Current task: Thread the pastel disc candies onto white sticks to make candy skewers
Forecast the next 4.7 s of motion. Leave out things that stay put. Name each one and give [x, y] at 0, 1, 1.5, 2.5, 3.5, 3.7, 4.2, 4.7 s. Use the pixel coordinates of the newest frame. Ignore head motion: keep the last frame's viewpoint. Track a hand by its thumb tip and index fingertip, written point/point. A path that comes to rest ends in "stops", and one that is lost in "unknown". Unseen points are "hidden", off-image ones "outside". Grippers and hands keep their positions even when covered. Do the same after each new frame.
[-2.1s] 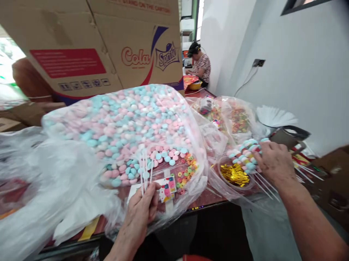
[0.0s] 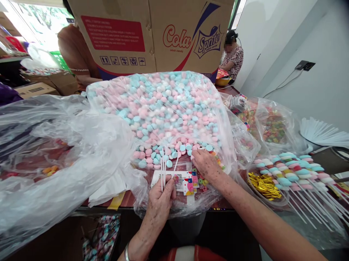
bunch of white sticks: [163, 174] [177, 171] [175, 171] [173, 170] [175, 171] [176, 172] [181, 174] [181, 173]
pastel candy skewer: [176, 165] [186, 169] [183, 169] [180, 173] [182, 173] [182, 174] [187, 176] [185, 179]
pastel disc candy: hidden [193, 156] [187, 162] [180, 175] [181, 175] [182, 176] [186, 178] [184, 180]
small gummy ring candy: hidden hidden hidden hidden hidden [202, 159] [197, 160] [187, 175]
left hand: [176, 179]/[176, 182] [180, 180]/[183, 187] [180, 182]/[181, 189] [178, 180]/[178, 193] [179, 181]/[178, 195] [180, 182]/[179, 196] [183, 184]/[182, 196] [183, 183]/[182, 197]
right hand: [196, 158]/[192, 158] [193, 156]/[192, 153] [190, 163]/[184, 156] [209, 160]/[205, 159] [208, 162]/[205, 162] [206, 163]/[204, 165] [199, 161]/[200, 159] [189, 179]/[184, 176]

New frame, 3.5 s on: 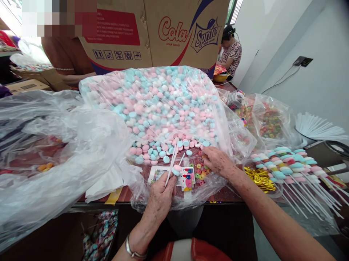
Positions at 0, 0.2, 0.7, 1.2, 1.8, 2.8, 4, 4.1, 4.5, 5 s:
small gummy ring candy: hidden [199, 155] [194, 155] [183, 170] [181, 164] [181, 168] [182, 167] [182, 166] [181, 165] [176, 167]
pastel disc candy: hidden hidden hidden hidden hidden [189, 161] [188, 155] [187, 156] [183, 159] [179, 162]
right hand: [204, 157]/[202, 158] [202, 159]/[200, 160] [195, 156]/[196, 155] [185, 174]/[180, 171] [198, 146]/[195, 146] [190, 161]/[187, 158] [191, 158]/[186, 151] [190, 159]/[184, 153] [187, 163]/[179, 154] [189, 162]/[181, 153]

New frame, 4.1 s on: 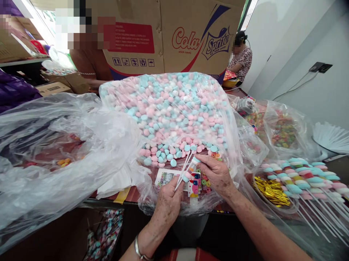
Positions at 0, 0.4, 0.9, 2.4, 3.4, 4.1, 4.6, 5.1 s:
bunch of white sticks: [183, 171] [180, 172] [176, 171] [178, 171] [184, 172] [184, 172] [175, 171] [176, 171]
small gummy ring candy: [190, 170] [189, 169] [184, 170] [186, 169] [190, 172] [186, 170] stops
pastel disc candy: [196, 160] [192, 163] [187, 166] [188, 165] [193, 167] [190, 170] [185, 165] [185, 164]
yellow-green gummy ring candy: hidden hidden hidden hidden [199, 159] [193, 166] [188, 159] [188, 159]
left hand: [184, 181]/[184, 195] [183, 180]/[185, 190] [181, 180]/[179, 195] [182, 179]/[181, 195] [184, 182]/[187, 189] [184, 182]/[186, 191] [180, 180]/[181, 192] [180, 180]/[180, 193]
right hand: [198, 164]/[193, 157] [195, 168]/[188, 158] [197, 166]/[189, 157] [206, 165]/[205, 168] [198, 162]/[197, 156] [198, 171]/[188, 166] [198, 159]/[196, 157] [198, 158]/[194, 158]

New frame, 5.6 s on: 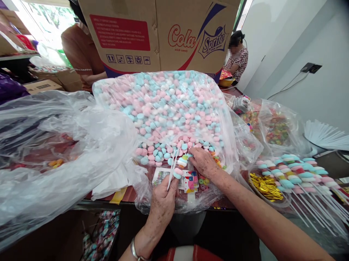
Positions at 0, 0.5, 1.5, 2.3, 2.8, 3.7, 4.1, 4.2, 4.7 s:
bunch of white sticks: [172, 170] [176, 169] [176, 170] [177, 165] [177, 161] [192, 170] [181, 169] [168, 170] [158, 166]
pastel candy skewer: [181, 166] [183, 166] [184, 169] [199, 160] [323, 143] hidden hidden hidden hidden
white stick with pastel candy: hidden hidden hidden hidden hidden hidden [192, 164] [178, 161] [167, 160]
pastel disc candy: [178, 173] [181, 173] [181, 175] [196, 167] hidden hidden hidden hidden hidden
pastel disc candy: hidden [194, 151] [188, 161] [204, 151] [318, 138] hidden hidden hidden hidden
right hand: [192, 157]/[188, 156] [193, 154]/[193, 151] [190, 163]/[183, 156] [199, 162]/[198, 143] [317, 146]/[310, 134] [202, 174]/[198, 176] [193, 168]/[191, 174] [189, 163]/[182, 165] [166, 165]/[163, 165]

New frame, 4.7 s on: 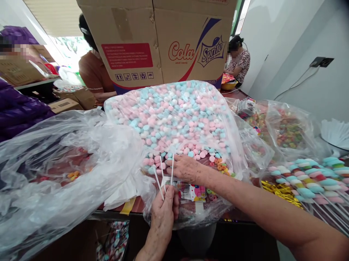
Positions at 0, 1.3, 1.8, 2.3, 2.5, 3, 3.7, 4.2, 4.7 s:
bunch of white sticks: [164, 176] [175, 181] [173, 180] [169, 180] [168, 180] [172, 179] [175, 178] [175, 179] [175, 182]
white stick with pastel candy: [172, 170] [186, 176] [183, 171] [178, 171] [178, 171] [180, 171] [181, 175] [181, 174] [185, 177]
misshapen blue candy: hidden hidden hidden hidden [190, 156] [193, 164] hidden hidden hidden
left hand: [174, 185]/[176, 196] [188, 183]/[187, 189] [184, 184]/[185, 191] [179, 184]/[182, 190] [179, 184]/[182, 190] [179, 186]/[183, 196] [180, 189]/[184, 199] [180, 188]/[183, 199] [186, 187]/[186, 187]
right hand: [172, 174]/[169, 174] [208, 165]/[204, 165] [205, 169]/[205, 167] [187, 164]/[186, 167] [189, 164]/[190, 163] [189, 167]/[191, 168] [146, 153]/[141, 149] [213, 163]/[210, 157] [212, 169]/[208, 170]

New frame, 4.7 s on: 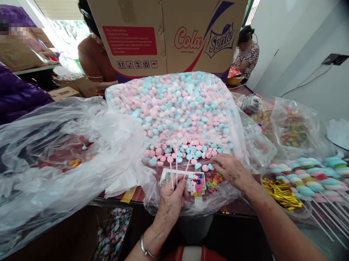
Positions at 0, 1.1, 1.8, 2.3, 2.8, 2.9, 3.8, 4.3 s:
bunch of white sticks: [176, 174] [177, 174] [179, 174] [186, 176] [189, 177] [189, 177] [187, 175] [183, 171]
white stick with pastel candy: [187, 170] [189, 171] [190, 171] [200, 166] [203, 167] [203, 167] [196, 169] [194, 167]
pastel disc candy: hidden hidden hidden [210, 157] [211, 156] [211, 156] [200, 161] [195, 166]
left hand: [187, 179]/[187, 179] [189, 180]/[190, 181] [188, 180]/[190, 182] [191, 183]/[193, 189] [192, 182]/[195, 191] [192, 184]/[194, 193] [191, 181]/[193, 189] [189, 180]/[192, 184]
right hand: [214, 163]/[209, 164] [211, 166]/[204, 165] [204, 169]/[202, 171] [208, 158]/[207, 155] [211, 157]/[209, 151] [210, 157]/[207, 151] [202, 165]/[195, 156] [213, 161]/[206, 150]

